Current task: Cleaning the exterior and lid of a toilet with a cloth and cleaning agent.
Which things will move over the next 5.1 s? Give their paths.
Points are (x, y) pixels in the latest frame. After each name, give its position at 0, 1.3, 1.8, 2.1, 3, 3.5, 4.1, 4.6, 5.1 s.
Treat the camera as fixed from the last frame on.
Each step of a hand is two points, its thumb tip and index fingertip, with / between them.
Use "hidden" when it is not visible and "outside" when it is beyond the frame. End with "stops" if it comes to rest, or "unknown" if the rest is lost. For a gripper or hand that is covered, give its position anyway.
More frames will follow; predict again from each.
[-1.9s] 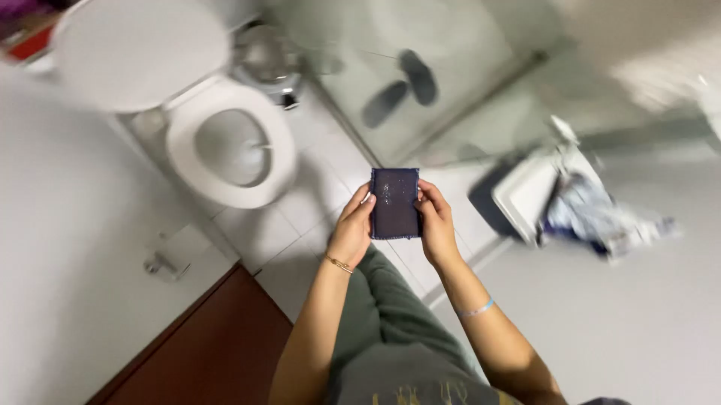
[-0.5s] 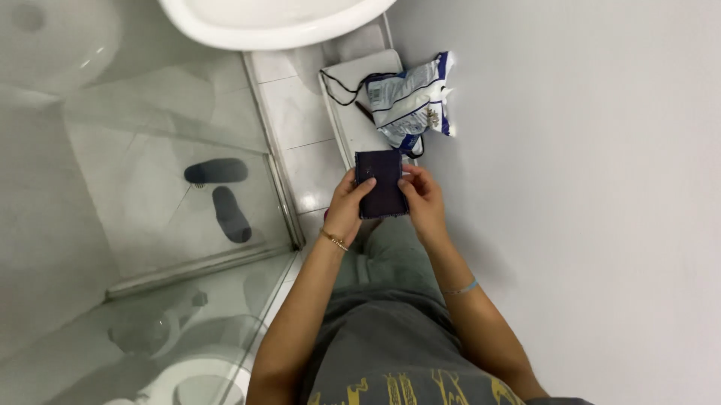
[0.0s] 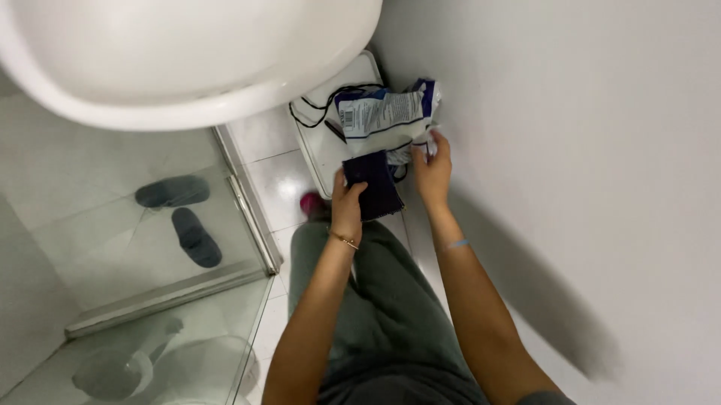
dark navy scouring cloth: (373, 186) (343, 120) (347, 125) (347, 128) (354, 133) (354, 138) (349, 135) (348, 169) (341, 197)
blue and white plastic detergent bag: (389, 119) (375, 120) (369, 121) (370, 122) (370, 123) (370, 120) (372, 111) stops
small light blue soap piece: hidden hidden hidden hidden hidden hidden hidden (413, 139) (380, 168)
left hand: (363, 183)/(354, 162) (356, 130)/(352, 130) (357, 131)/(355, 130) (357, 134)/(352, 133) (364, 138)/(359, 137) (364, 143)/(361, 144) (360, 138)/(355, 137) (351, 161)/(348, 156) (340, 189)/(324, 159)
right hand: (415, 146)/(432, 130) (394, 152)/(391, 141) (357, 158)/(359, 147) (363, 167)/(369, 145) (367, 179)/(376, 144) (369, 148)/(363, 149) (364, 168)/(374, 137) (420, 125)/(416, 134) (382, 139)/(388, 164)

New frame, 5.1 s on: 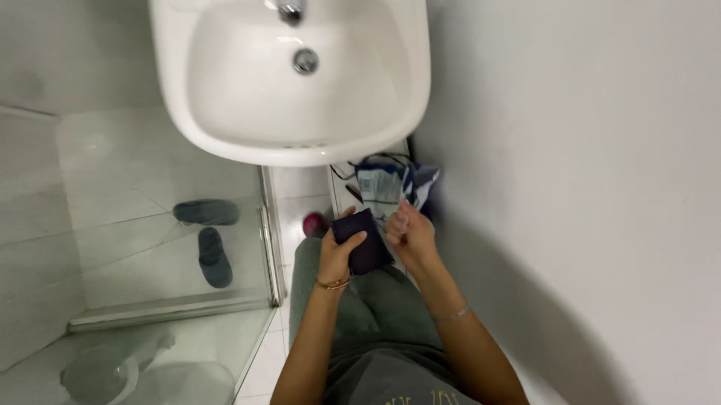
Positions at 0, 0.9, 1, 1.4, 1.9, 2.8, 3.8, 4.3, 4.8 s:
dark navy scouring cloth: (363, 241) (268, 78) (271, 75) (284, 69) (302, 69) (286, 70) (288, 83) (286, 90) (282, 88)
small light blue soap piece: (400, 223) (244, 44) (267, 66) (281, 60) (300, 62) (283, 63) (284, 75) (287, 58) hidden
left hand: (364, 234)/(355, 208) (253, 37)/(270, 41) (252, 35)/(269, 40) (273, 34)/(288, 41) (290, 38)/(306, 41) (276, 35)/(289, 45) (279, 49)/(290, 56) (275, 58)/(290, 69) (269, 56)/(282, 63)
right hand: (405, 200)/(407, 220) (260, 57)/(253, 31) (274, 42)/(270, 29) outside outside (320, 37)/(304, 30) (294, 56)/(287, 53) (283, 69)/(282, 52) (287, 27)/(283, 29)

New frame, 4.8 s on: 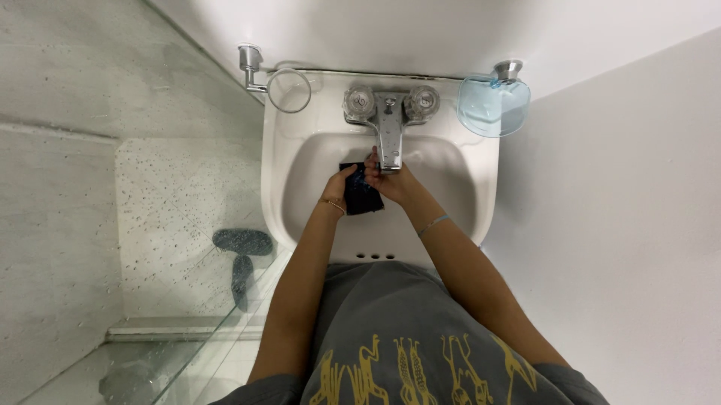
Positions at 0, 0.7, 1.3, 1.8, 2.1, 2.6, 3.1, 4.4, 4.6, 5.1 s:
dark navy scouring cloth: (362, 189) (362, 188) (363, 187) (364, 190) (360, 188) (365, 186) (365, 185) (365, 183) (370, 183) (377, 178)
left hand: (356, 164)/(364, 168) (356, 162)/(364, 167) (357, 162)/(365, 167) (353, 154)/(356, 167) (351, 156)/(368, 162) (358, 156)/(372, 163) (353, 157)/(364, 160) (362, 163)/(365, 160) (370, 169)/(369, 161) (376, 167)/(376, 155)
right hand: (378, 148)/(375, 151) (380, 148)/(374, 149) (379, 153)/(377, 157) (363, 157)/(359, 169) (366, 181)/(356, 172) (385, 180)/(382, 162) (384, 144)/(380, 149) (394, 165)/(389, 156) (408, 159)/(402, 156) (427, 117)/(408, 89)

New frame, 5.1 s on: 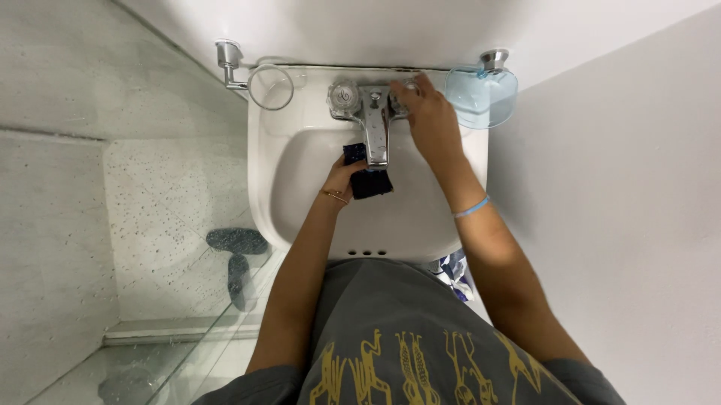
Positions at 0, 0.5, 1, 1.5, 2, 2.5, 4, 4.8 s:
dark navy scouring cloth: (367, 173) (370, 171) (368, 169) (357, 178) (363, 191) stops
small light blue soap piece: (364, 170) (366, 167) (368, 163) (359, 173) (363, 186) (361, 189) stops
left hand: (366, 163)/(365, 150) (366, 158)/(366, 146) (358, 146)/(366, 145) (346, 159)/(355, 154) (344, 169)/(358, 166) (353, 179)/(359, 176) (347, 176)/(358, 176) (349, 175)/(360, 177)
right hand: (415, 111)/(393, 83) (406, 117)/(403, 73) (403, 117)/(396, 78) (398, 74)/(403, 80) (386, 174)/(391, 167) (358, 189)/(359, 182) (359, 199)/(361, 185) (367, 205)/(363, 183)

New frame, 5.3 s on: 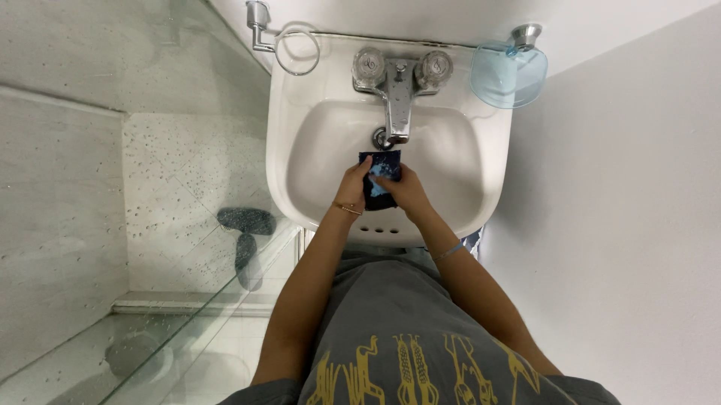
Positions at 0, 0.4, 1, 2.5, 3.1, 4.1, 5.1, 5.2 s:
dark navy scouring cloth: (381, 180) (376, 176) (377, 184) (372, 186) (380, 170) (372, 165) (378, 180) (378, 180)
small light blue soap piece: (381, 177) (373, 174) (379, 180) (369, 188) hidden hidden hidden hidden
left hand: (369, 155)/(381, 161) (362, 153)/(374, 157) (369, 158)/(380, 164) (359, 157)/(374, 166) (358, 151)/(384, 155) (347, 144)/(379, 145) (359, 154)/(379, 150) (358, 154)/(377, 151)
right hand: (377, 174)/(381, 171) (386, 175)/(383, 165) (382, 174)/(389, 148) (373, 182)/(368, 171) (358, 197)/(362, 166) (359, 210)/(356, 173) (397, 170)/(386, 158) (407, 162)/(389, 157)

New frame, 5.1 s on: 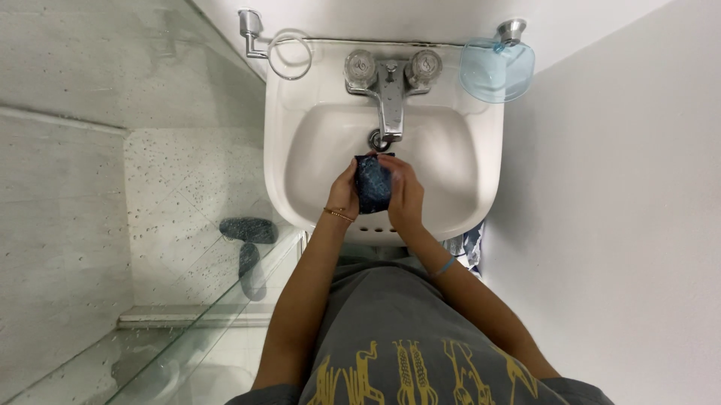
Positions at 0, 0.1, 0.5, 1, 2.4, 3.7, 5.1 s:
dark navy scouring cloth: (374, 183) (374, 183) (365, 171) (334, 166) (326, 170) (328, 345) outside
left hand: (354, 158)/(374, 154) (353, 158)/(371, 155) (342, 151)/(366, 147) (305, 147)/(328, 141) (297, 153)/(319, 146) (301, 348)/(313, 327) outside
right hand: (391, 172)/(379, 160) (400, 163)/(382, 160) (360, 211)/(354, 185) (390, 169)/(374, 177) (369, 219)/(365, 217) (341, 300)/(353, 311) outside

